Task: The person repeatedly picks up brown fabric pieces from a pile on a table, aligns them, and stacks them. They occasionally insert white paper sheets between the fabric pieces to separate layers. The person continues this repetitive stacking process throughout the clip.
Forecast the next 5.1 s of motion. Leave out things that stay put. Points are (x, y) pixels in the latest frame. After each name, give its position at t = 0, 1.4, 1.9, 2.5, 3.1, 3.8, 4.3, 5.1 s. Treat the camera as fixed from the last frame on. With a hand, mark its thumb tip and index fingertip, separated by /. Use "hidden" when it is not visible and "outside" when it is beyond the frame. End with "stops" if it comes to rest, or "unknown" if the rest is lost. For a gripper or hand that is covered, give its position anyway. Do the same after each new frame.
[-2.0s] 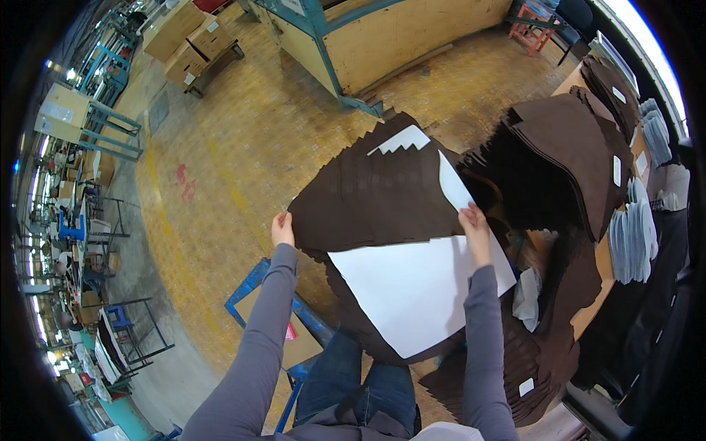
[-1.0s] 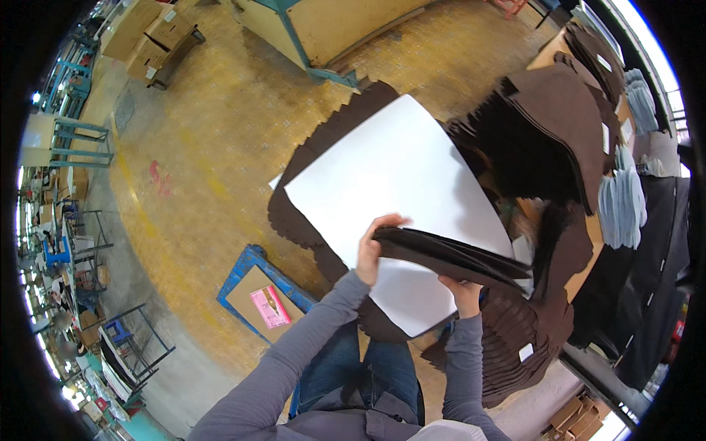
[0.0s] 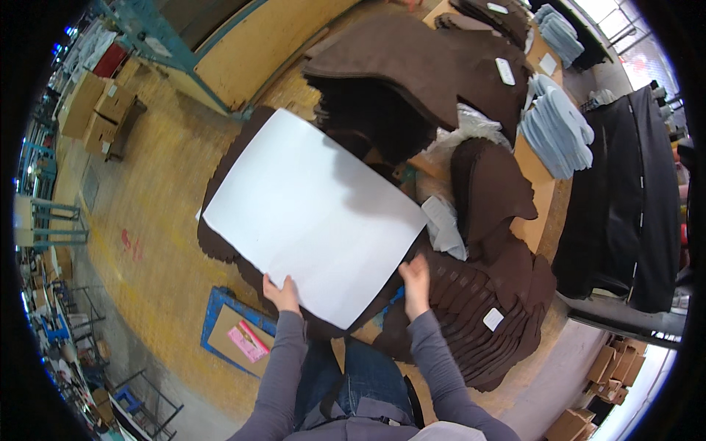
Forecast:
large white paper sheet: (314, 215) (584, 309) (479, 311) stops
bundle of brown fabric pieces: hidden (361, 274) (361, 274) (350, 269) (363, 264) (340, 287) (365, 276) (477, 200)
left hand: (284, 277)/(261, 274) (186, 221)/(179, 172) (204, 222)/(204, 194) (327, 301)/(303, 283) (344, 269)/(334, 264) (310, 285)/(299, 266) (315, 272)/(313, 245) (280, 300)/(266, 294)
right hand: (403, 262)/(418, 251) (523, 356)/(518, 346) (458, 373)/(469, 377) (389, 219)/(405, 198) (391, 264)/(402, 226) (362, 279)/(362, 257) (386, 262)/(396, 245) (391, 192)/(401, 176)

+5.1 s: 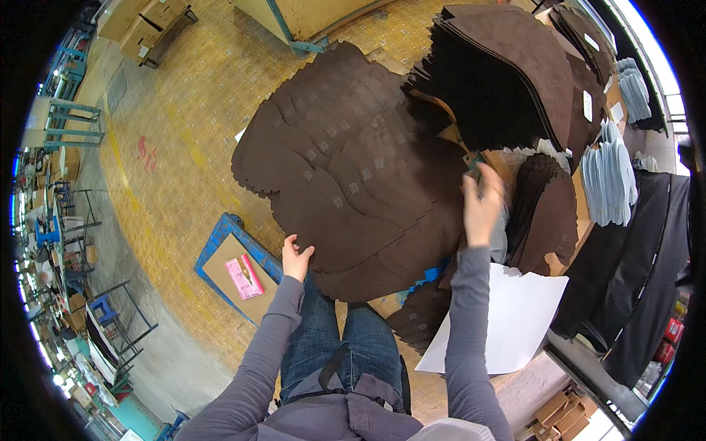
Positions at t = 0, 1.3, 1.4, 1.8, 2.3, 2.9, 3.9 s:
bundle of brown fabric pieces: (381, 254) (582, 232) (580, 229) (558, 226) (558, 226) (558, 226) hidden
bundle of brown fabric pieces: hidden (381, 239) (381, 239) (404, 239) (401, 256) (529, 261) (558, 226)
left hand: (311, 246)/(296, 235) (329, 272)/(311, 261) (336, 278)/(317, 267) (346, 273)/(326, 261) (359, 266)/(346, 259) (358, 239)/(357, 227) (319, 260)/(297, 253)
right hand: (474, 178)/(489, 166) (591, 249)/(593, 249) (570, 244)/(573, 258) (464, 199)/(479, 189) (423, 264)/(432, 241) (545, 300)/(562, 282) (474, 214)/(481, 197)

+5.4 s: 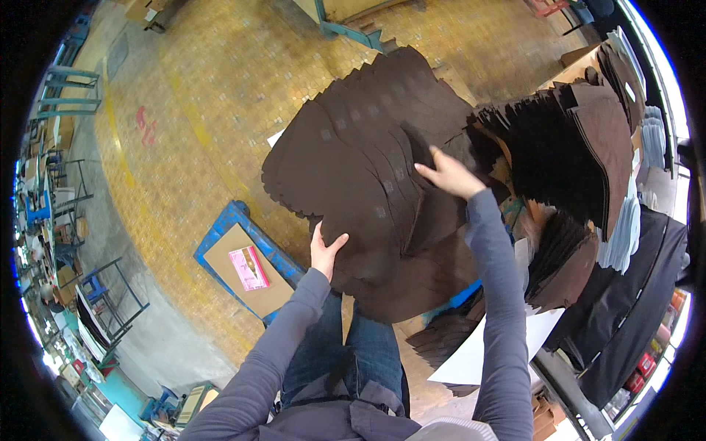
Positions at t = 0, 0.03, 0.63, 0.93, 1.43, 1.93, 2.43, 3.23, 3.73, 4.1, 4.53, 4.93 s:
bundle of brown fabric pieces: (375, 215) (378, 214) (389, 252) (476, 273) (586, 326) (568, 270) (568, 270) (568, 270) (568, 270) hidden hidden hidden
bundle of brown fabric pieces: hidden hidden hidden hidden (396, 223) (396, 223) (407, 205) (446, 265) (521, 317) (573, 271) stops
bundle of brown fabric pieces: hidden hidden hidden hidden hidden hidden hidden hidden (474, 304) (474, 304) (437, 277) (432, 280)
left hand: (349, 235)/(335, 217) (351, 233)/(337, 215) (322, 241)/(318, 227) (331, 276)/(323, 266) (339, 267)/(322, 245) (347, 249)/(337, 242) (353, 224)/(344, 216) (417, 244)/(415, 227) (482, 326)/(502, 303) (362, 274)/(361, 264) (372, 291)/(367, 284) (373, 289)/(371, 285)
right hand: (420, 166)/(430, 147) (420, 170)/(431, 151) (420, 252)/(426, 232) (508, 283)/(505, 261) (573, 322)/(580, 312) (533, 250)/(553, 244) (455, 178)/(471, 162) (441, 283)/(447, 267) (542, 328)/(549, 305) (581, 287)/(588, 293) (478, 221)/(492, 213) (457, 256)/(470, 233)

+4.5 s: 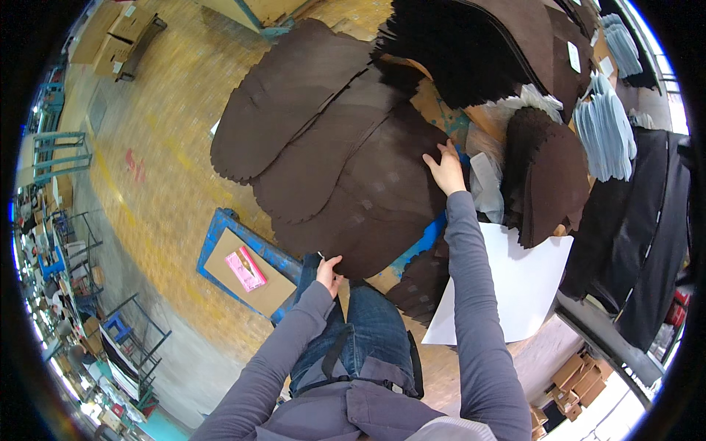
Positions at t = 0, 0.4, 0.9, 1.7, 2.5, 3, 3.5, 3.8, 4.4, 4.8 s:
bundle of brown fabric pieces: (381, 215) (370, 216) (352, 229) (562, 189) (556, 171) stops
bundle of brown fabric pieces: (281, 105) (281, 105) (281, 105) (281, 105) (270, 114) (274, 115) (286, 148) (280, 148) (529, 182) (609, 200)
left hand: (340, 256)/(336, 252) (339, 254)/(339, 250) (344, 266)/(335, 258) (287, 237)/(287, 238) (238, 179)/(225, 174) (239, 159)/(230, 158) (247, 157)/(235, 150) (254, 156)/(235, 146) (238, 199)/(233, 196) (243, 225)/(241, 221)
right hand: (426, 155)/(442, 144) (406, 193)/(420, 169) (377, 255)/(387, 234) (560, 216)/(576, 247) (312, 68)/(323, 54) (308, 48)/(332, 40) (324, 96)/(332, 100) (285, 148)/(303, 128) (541, 171)/(525, 133) (620, 212)/(614, 202)

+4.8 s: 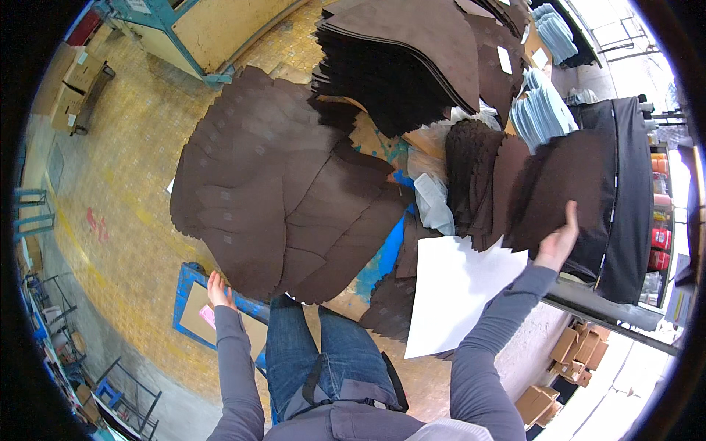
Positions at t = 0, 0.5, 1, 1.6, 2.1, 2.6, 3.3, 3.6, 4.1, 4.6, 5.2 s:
bundle of brown fabric pieces: (563, 193) (514, 194) (514, 194) (514, 194) (514, 194) (514, 194) (514, 194) (514, 194) hidden hidden hidden
bundle of brown fabric pieces: (259, 204) (259, 204) (275, 190) (282, 182) (286, 190) (315, 174) (386, 213) (449, 225) (522, 201) stops
left hand: (215, 274)/(213, 270) (236, 256)/(231, 249) (248, 242)/(226, 238) (248, 242)/(232, 239) (246, 239)/(237, 238) (274, 194)/(269, 185) (323, 237)/(310, 185) (374, 273)/(366, 186) (243, 257)/(237, 252) (260, 266)/(251, 265) (263, 268)/(247, 267)
right hand: (575, 201)/(569, 193) (420, 168)/(432, 148) (309, 106)/(326, 92) (327, 131)/(337, 99) (326, 137)/(332, 138) (357, 119)/(345, 134) (406, 246)/(409, 206) (456, 222)/(472, 201) (523, 219)/(540, 216) (347, 159)/(361, 145) (354, 155)/(368, 142)

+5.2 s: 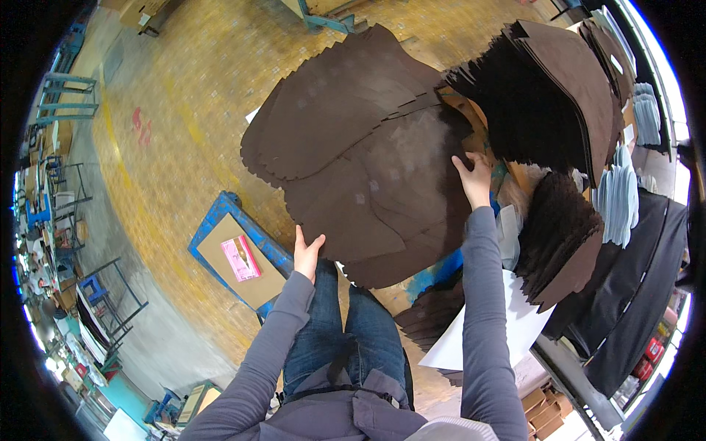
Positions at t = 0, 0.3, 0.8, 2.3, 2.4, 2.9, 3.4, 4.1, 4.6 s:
bundle of brown fabric pieces: (381, 204) (385, 208) (408, 215) (576, 276) (571, 269) (562, 288) (551, 287) stops
bundle of brown fabric pieces: hidden hidden hidden (430, 238) (430, 238) (430, 238) (430, 238) (421, 230) (422, 273)
left hand: (324, 235)/(302, 226) (337, 237)/(314, 219) (367, 217)/(349, 200) (370, 249)/(370, 234) (342, 257)/(339, 243) (355, 255)/(339, 236) (351, 247)/(338, 228) (364, 233)/(352, 222) (382, 244)/(379, 238)
right hand: (454, 158)/(468, 150) (448, 175)/(468, 162) (440, 216)/(447, 198) (574, 285)/(588, 313) (565, 277)/(586, 298) (514, 223)/(543, 222) (554, 296)/(555, 290) (453, 188)/(465, 184) (418, 270)/(430, 253)

